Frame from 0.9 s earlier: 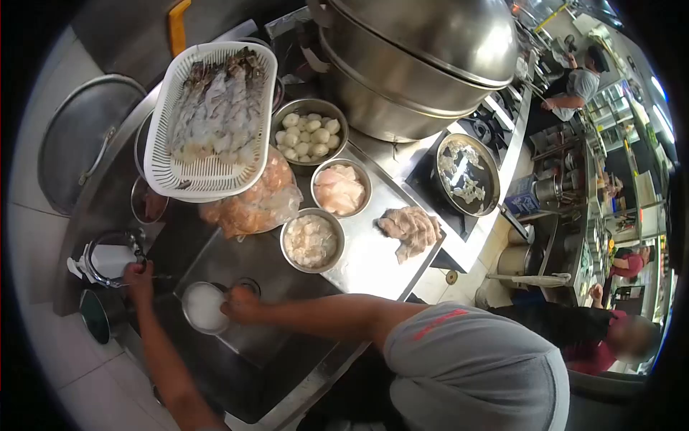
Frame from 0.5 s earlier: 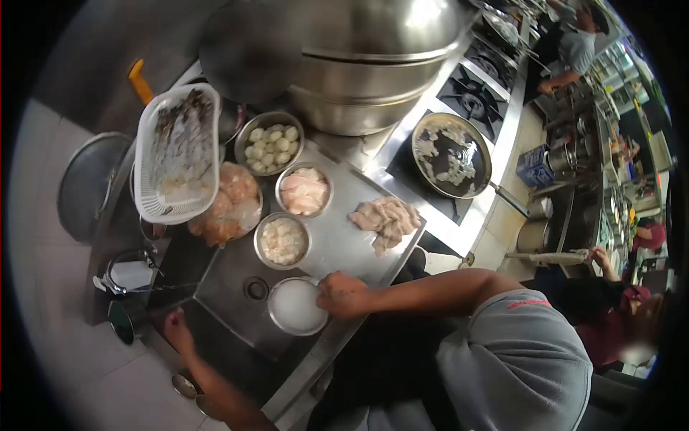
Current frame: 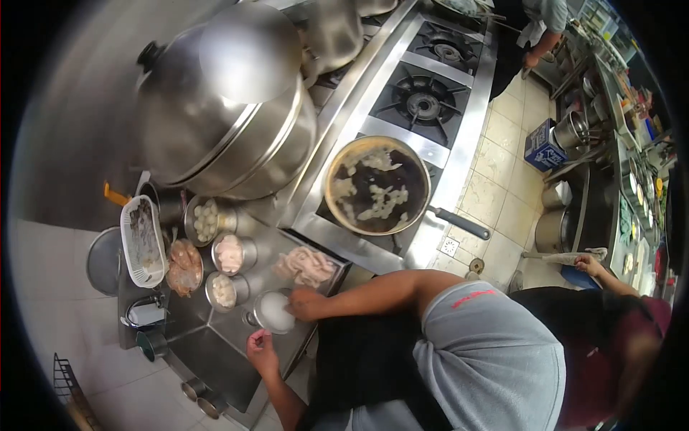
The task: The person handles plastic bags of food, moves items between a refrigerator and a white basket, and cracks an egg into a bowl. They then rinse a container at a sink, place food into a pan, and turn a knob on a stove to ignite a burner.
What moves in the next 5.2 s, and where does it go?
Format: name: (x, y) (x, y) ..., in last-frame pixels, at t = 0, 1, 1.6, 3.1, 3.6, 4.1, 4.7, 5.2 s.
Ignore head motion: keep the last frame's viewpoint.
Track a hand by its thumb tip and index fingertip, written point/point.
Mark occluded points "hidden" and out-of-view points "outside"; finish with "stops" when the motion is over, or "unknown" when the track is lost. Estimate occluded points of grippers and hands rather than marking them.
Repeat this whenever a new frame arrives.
long lighter with orange handle: hidden hidden hidden hidden (454, 133) (431, 162) (433, 164) (476, 129)
left hand: (267, 330)/(264, 332) (423, 249)/(419, 248) (543, 147)/(534, 146) unknown
right hand: (287, 307)/(296, 304) (524, 171)/(524, 180) (572, 126)/(572, 131) unknown

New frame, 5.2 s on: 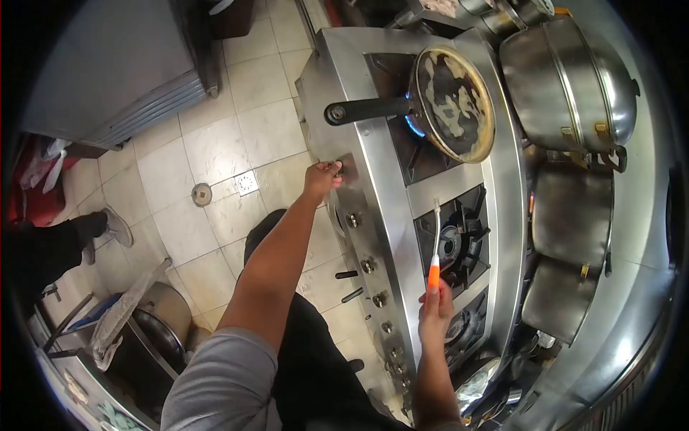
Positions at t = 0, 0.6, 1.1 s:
long lighter with orange handle: (435, 267) (401, 292) (396, 295)
right hand: (433, 283)/(431, 277) (404, 312)/(401, 301) (399, 317)/(395, 305)

